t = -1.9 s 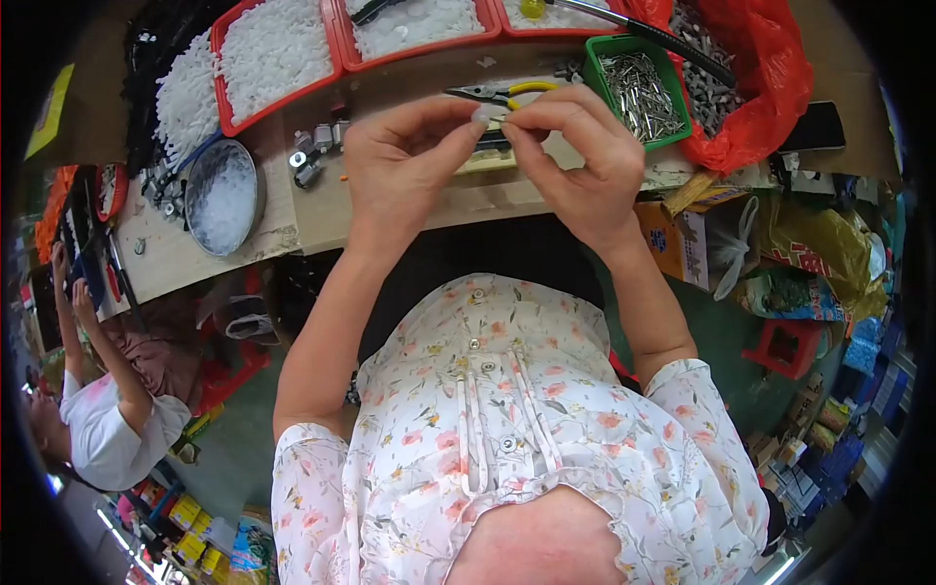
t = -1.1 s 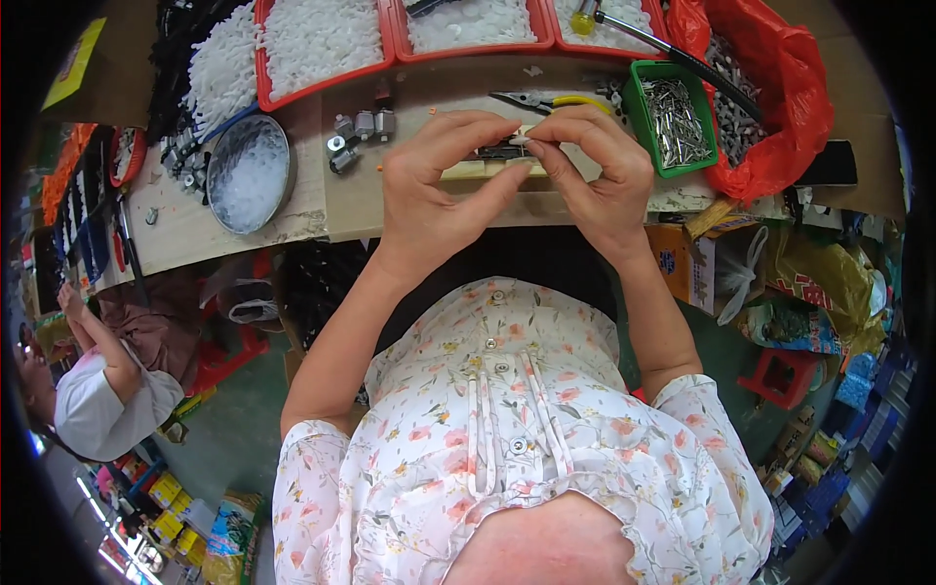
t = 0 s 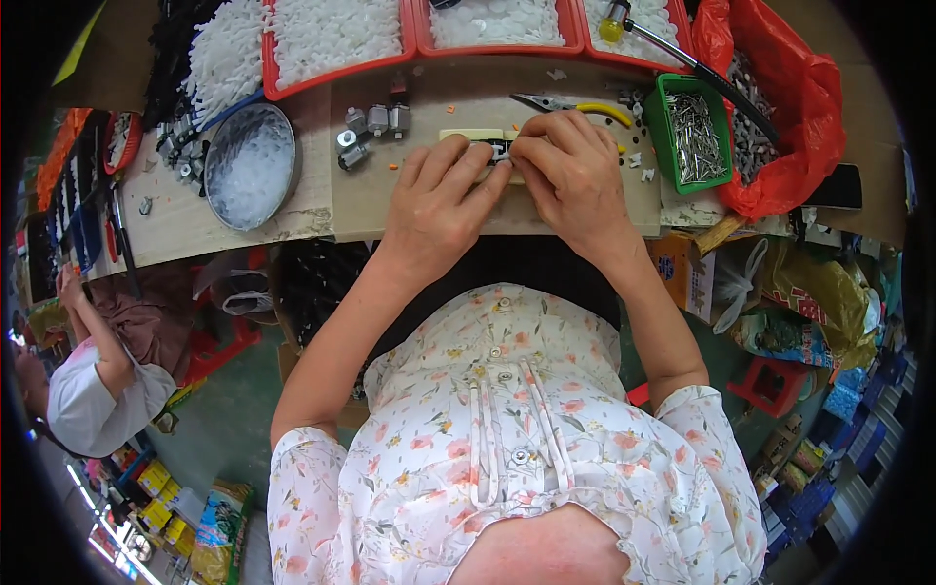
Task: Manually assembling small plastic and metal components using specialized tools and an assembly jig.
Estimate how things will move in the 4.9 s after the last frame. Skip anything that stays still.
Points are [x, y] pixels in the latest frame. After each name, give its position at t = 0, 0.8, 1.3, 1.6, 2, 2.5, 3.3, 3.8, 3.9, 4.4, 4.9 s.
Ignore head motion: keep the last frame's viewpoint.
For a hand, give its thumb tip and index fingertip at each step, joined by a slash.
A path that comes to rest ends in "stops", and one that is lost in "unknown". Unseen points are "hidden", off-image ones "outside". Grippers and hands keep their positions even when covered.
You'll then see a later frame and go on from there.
small white plastic gear: hidden hidden hidden hidden hidden hidden hidden [600, 66] [598, 68] [590, 98] [568, 111]
thin metal axle pin: hidden hidden hidden hidden hidden hidden hidden [616, 69] [611, 71] [601, 105] [569, 119]
left hand: [483, 191]/[500, 167] [481, 191]/[497, 164] [550, 38]/[553, 31] [587, 40]/[582, 29] [618, 54]/[614, 51] [625, 45]/[616, 44] [597, 22]/[587, 13] [583, 54]/[589, 61] [578, 54]/[587, 58] [585, 80]/[581, 88] [566, 140]/[564, 99]
right hand: [524, 161]/[521, 150] [662, 143]/[662, 123] [692, 148]/[696, 140] [688, 143]/[692, 139] [701, 157]/[705, 160] [701, 145]/[706, 146] [702, 138]/[707, 137] [626, 77]/[636, 72] [616, 76]/[628, 70] [624, 98]/[625, 86] [583, 120]/[588, 107]

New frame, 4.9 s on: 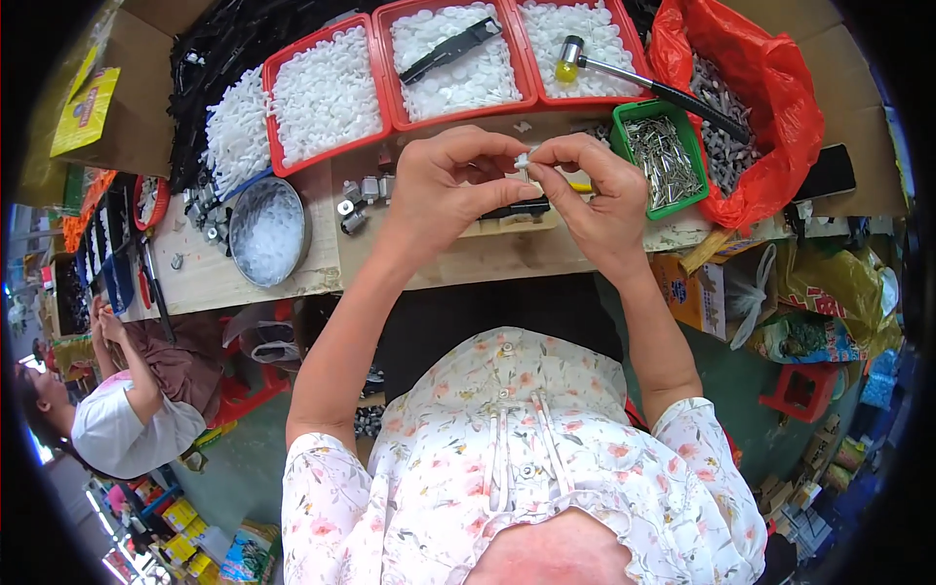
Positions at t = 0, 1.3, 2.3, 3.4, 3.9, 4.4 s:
small white plastic gear: [522, 162] [488, 207] hidden hidden hidden hidden
thin metal axle pin: [524, 170] [490, 209] hidden hidden hidden hidden
left hand: [524, 189]/[520, 151] [488, 252]/[490, 217] [476, 246]/[486, 213] [587, 38]/[602, 30] [549, 23]/[549, 15] [552, 21]/[560, 4]
right hand: [535, 168]/[537, 156] [509, 204]/[506, 193] [669, 168]/[674, 154] [669, 178]/[668, 167] [678, 165]/[678, 154] [746, 120]/[748, 112]

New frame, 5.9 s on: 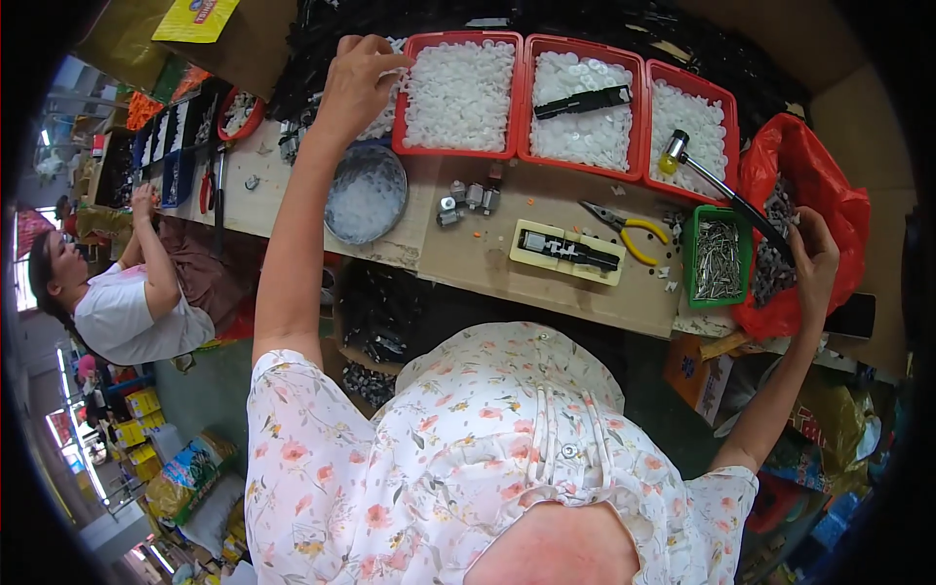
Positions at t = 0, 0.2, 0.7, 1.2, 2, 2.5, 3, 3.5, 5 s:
white plastic rod: hidden hidden [381, 41] [424, 89] [510, 200] [561, 213] [564, 216] [583, 242] [569, 246]
gray plastic sleeve: [794, 221] [792, 223] [792, 220] [765, 211] [591, 216] [593, 217] [581, 222] [601, 252] [584, 254]
left hand: [390, 72]/[402, 59] [396, 69]/[404, 57] [377, 44]/[380, 33] [385, 171]/[390, 156] [488, 199]/[486, 185] [544, 208]/[541, 194] [549, 217]/[547, 201] [569, 241]/[572, 217] [558, 254]/[562, 235]
right hand: [794, 226]/[796, 211] [793, 230]/[796, 215] [793, 229]/[795, 212] [769, 217]/[770, 196] [602, 228]/[606, 200] [601, 230]/[609, 208] [589, 239]/[591, 218] [614, 270]/[622, 249] [591, 106]/[581, 97]

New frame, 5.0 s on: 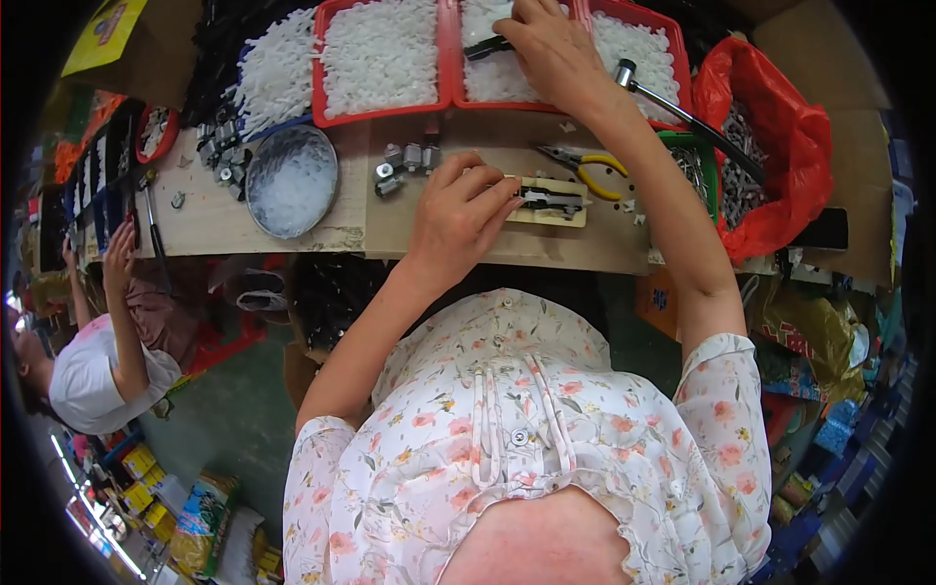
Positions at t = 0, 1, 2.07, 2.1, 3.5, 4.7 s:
small mallet with yellow tip and black handle: [692, 121] [692, 121] [701, 126] [700, 125] [594, 232] [645, 237]
black plastic housing cover: [505, 41] [524, 189] stops
left hand: [512, 203]/[513, 181] [470, 169]/[456, 131] [510, 218]/[524, 194] [511, 218]/[524, 193] [529, 242]/[538, 217] [538, 217]/[537, 193]
right hand: [523, 44]/[511, 35] [549, 209]/[555, 177] [660, 98]/[665, 88] [663, 95]/[667, 87] [558, 217]/[546, 184] [629, 230]/[637, 203]

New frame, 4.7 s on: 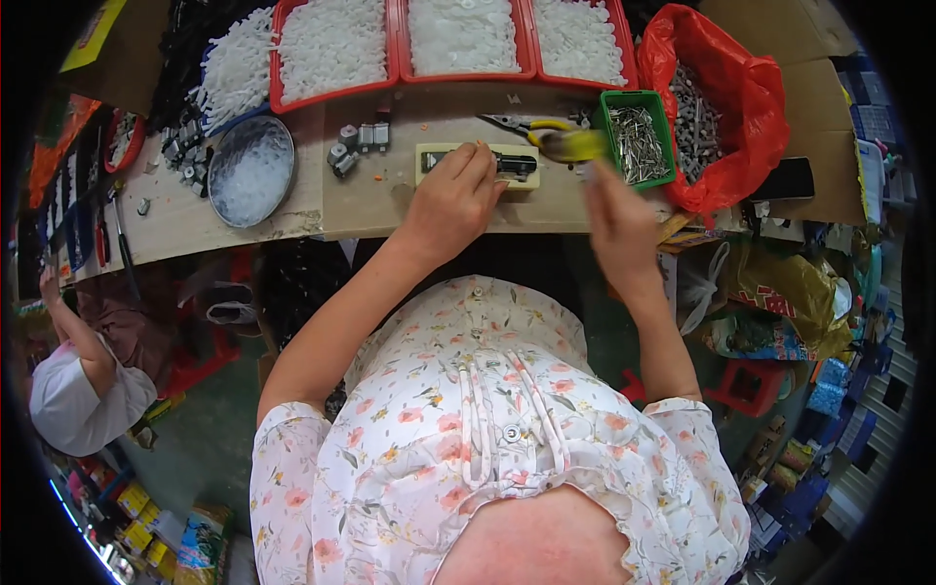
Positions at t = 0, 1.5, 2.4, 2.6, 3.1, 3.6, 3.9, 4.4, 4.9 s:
small mallet with yellow tip and black handle: [603, 190] [633, 77] stops
yellow-handled pliers: [526, 130] [583, 135] [555, 198] [553, 201] [543, 133] [528, 129] [535, 127] [525, 123] [525, 123]
black plastic housing base: [500, 167] [478, 154] [468, 239] [463, 243] hidden hidden hidden hidden hidden
black plastic housing cover: [500, 161] [484, 150] [470, 236] [466, 239] hidden hidden hidden hidden hidden
left hand: [495, 185]/[491, 161] [515, 155]/[487, 150] [490, 179]/[504, 230] [470, 185]/[492, 248] [351, 278]/[345, 276] outside outside outside [432, 87]/[428, 75]
right hand: [586, 187]/[591, 160] [592, 162]/[581, 144] [571, 211]/[573, 204] [562, 213]/[563, 206] [558, 151]/[553, 138] [545, 165]/[538, 134] [547, 165]/[541, 134] [551, 140]/[546, 113] [504, 88]/[501, 60]

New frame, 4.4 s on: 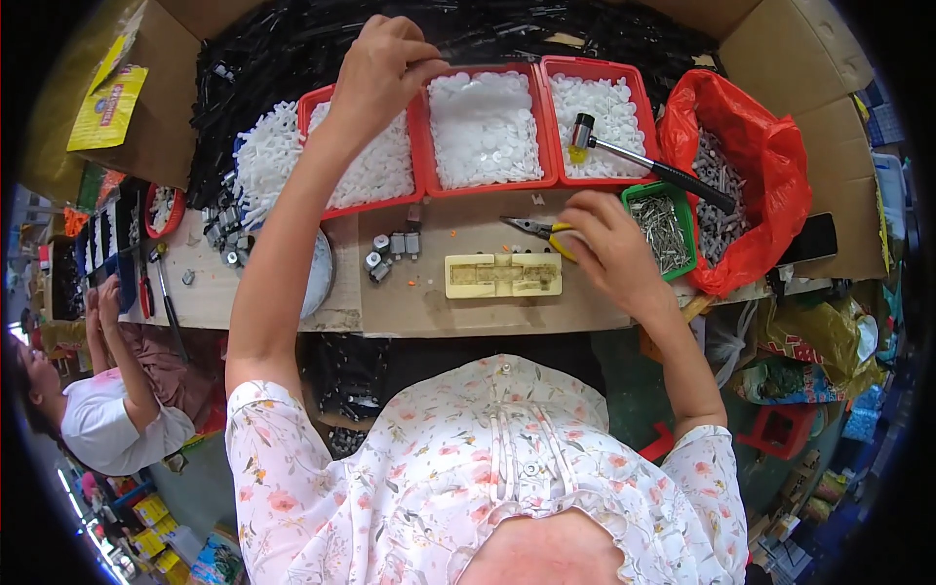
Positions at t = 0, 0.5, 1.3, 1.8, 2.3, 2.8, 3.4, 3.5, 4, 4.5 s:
black plastic housing base: hidden [489, 187] [499, 265] [493, 266] stops
small silver motor: [380, 271] [381, 268] [382, 264] [389, 272] [445, 272] [469, 272] stops
left hand: [434, 63]/[430, 53] [456, 199]/[450, 188] [388, 279]/[380, 269] [384, 279]/[380, 264] [436, 284]/[439, 262] [453, 298]/[464, 276] [452, 289]/[449, 270] [447, 285]/[445, 267] [454, 284]/[458, 262] [458, 280]/[462, 259]
right hand: [572, 243]/[566, 219] [525, 197]/[520, 171] [534, 293]/[518, 270] [534, 296]/[514, 270] [539, 296]/[519, 268] [529, 293]/[511, 269] [482, 280]/[479, 257] [481, 277]/[478, 256] [477, 270]/[485, 260] [481, 281]/[475, 257]

